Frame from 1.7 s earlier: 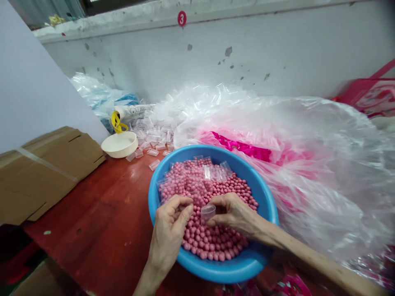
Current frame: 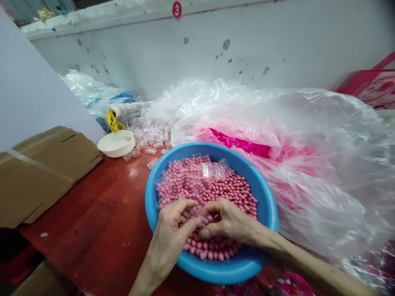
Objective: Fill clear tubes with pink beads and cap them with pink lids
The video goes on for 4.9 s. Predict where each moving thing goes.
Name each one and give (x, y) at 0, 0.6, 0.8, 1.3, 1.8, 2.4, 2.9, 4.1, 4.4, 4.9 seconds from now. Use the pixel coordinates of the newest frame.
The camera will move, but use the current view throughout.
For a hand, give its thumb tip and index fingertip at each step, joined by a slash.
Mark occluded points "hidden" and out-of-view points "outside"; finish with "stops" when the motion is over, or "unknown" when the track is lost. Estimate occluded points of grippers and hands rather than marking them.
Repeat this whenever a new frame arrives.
clear plastic tube: (202, 216) (202, 222) (202, 224) (211, 222) (206, 191) hidden hidden hidden hidden hidden
clear plastic tube: (225, 166) (225, 166) (225, 166) (225, 166) (225, 166) (223, 166) (231, 176) (213, 218) (215, 216) (210, 210)
left hand: (201, 220)/(203, 210) (196, 211)/(199, 208) stops
right hand: (199, 237)/(204, 232) (206, 226)/(200, 234) (203, 233)/(203, 231) (207, 236)/(206, 226) (209, 195)/(215, 197) (227, 169)/(220, 159) (230, 181)/(228, 179) (214, 225)/(210, 221) (218, 225)/(215, 222) (210, 224)/(206, 214)

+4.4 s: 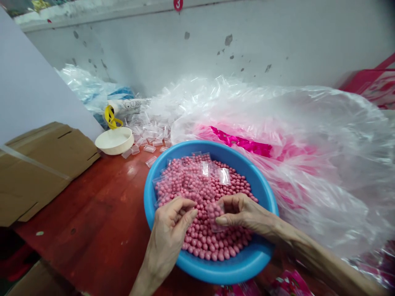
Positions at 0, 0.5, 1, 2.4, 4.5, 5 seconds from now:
clear plastic tube: (217, 216) (212, 210) (227, 156) hidden hidden hidden
clear plastic tube: (224, 176) (224, 176) (224, 176) hidden hidden (221, 167)
right hand: (219, 225)/(215, 222) (211, 224)/(206, 214) (223, 159)/(224, 150) (225, 214)/(218, 221) unknown

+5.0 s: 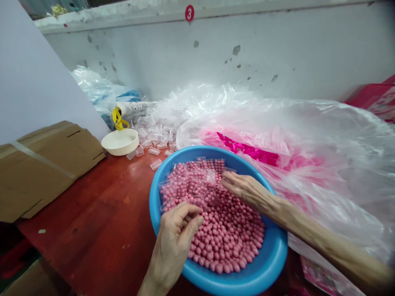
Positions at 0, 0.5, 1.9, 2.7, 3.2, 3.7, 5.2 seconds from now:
clear plastic tube: hidden hidden (230, 203) (224, 178) hidden hidden hidden
clear plastic tube: (210, 175) (210, 175) (210, 175) (210, 175) hidden hidden (221, 203)

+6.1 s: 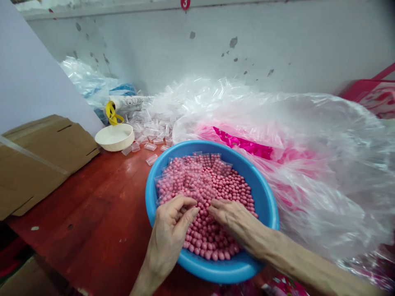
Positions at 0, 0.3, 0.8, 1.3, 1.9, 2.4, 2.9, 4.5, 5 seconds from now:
clear plastic tube: (210, 210) (207, 216) (218, 196) (212, 176) (213, 177) (211, 177) (211, 177) hidden hidden
left hand: (196, 208)/(200, 207) (196, 207)/(199, 206) (195, 208)/(199, 207) (195, 208)/(199, 207) (196, 208)/(199, 206) (196, 208)/(199, 207) (196, 208)/(199, 207) (165, 153)/(165, 150) (151, 163)/(151, 161)
right hand: (222, 220)/(211, 221) (206, 222)/(216, 224) (217, 198)/(224, 199) (209, 172)/(219, 176) (215, 169)/(216, 173) (216, 173)/(216, 177) (217, 180)/(215, 180) (219, 198)/(224, 208) (218, 199)/(223, 211)

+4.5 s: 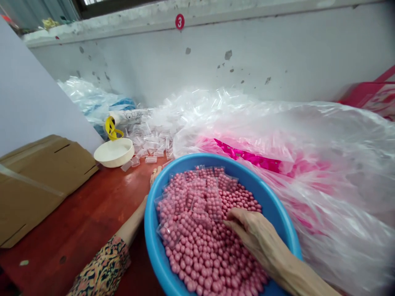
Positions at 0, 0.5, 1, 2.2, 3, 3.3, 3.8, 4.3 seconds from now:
clear plastic tube: hidden hidden (209, 251) (222, 218) (221, 243) (219, 250) (222, 229) (224, 200)
bunch of clear plastic tubes: hidden hidden outside (190, 261) (192, 262) (188, 260) (187, 262) (191, 264)
left hand: (165, 169)/(165, 165) (151, 181)/(150, 178) (214, 256)/(204, 268) (188, 223)/(196, 232) (189, 225)/(199, 233) (182, 223)/(196, 233) (181, 224)/(195, 232) (186, 225)/(199, 235)
right hand: (227, 221)/(233, 232) (225, 222)/(232, 237) (210, 277)/(194, 256) (226, 224)/(222, 218) (229, 247)/(232, 257) (223, 266)/(229, 261) (224, 245)/(234, 239) (221, 196)/(235, 204)

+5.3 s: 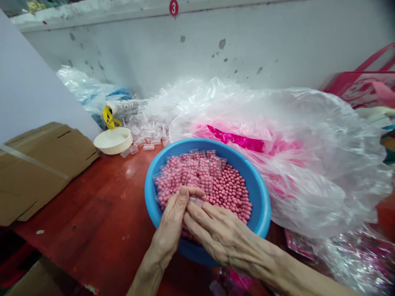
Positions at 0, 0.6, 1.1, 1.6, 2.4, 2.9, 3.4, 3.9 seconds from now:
bunch of clear plastic tubes: (196, 201) (197, 196) (187, 192) (188, 192) (185, 192) (189, 192) (192, 195) (198, 199)
clear plastic tube: hidden (203, 205) hidden hidden (211, 204) (228, 164) (223, 166) (223, 166)
left hand: (185, 187)/(201, 193) (198, 196)/(197, 183) (192, 192)/(181, 178) (192, 193)/(182, 178) (188, 191)/(178, 179) (189, 192)/(182, 178) (193, 196)/(188, 179) (197, 199)/(195, 182)
right hand: (198, 226)/(182, 218) (199, 202)/(202, 189) (217, 211)/(208, 216) (203, 214)/(205, 218) (212, 201)/(211, 196) (229, 162)/(231, 166) (224, 172)/(220, 169) (216, 180)/(212, 174)

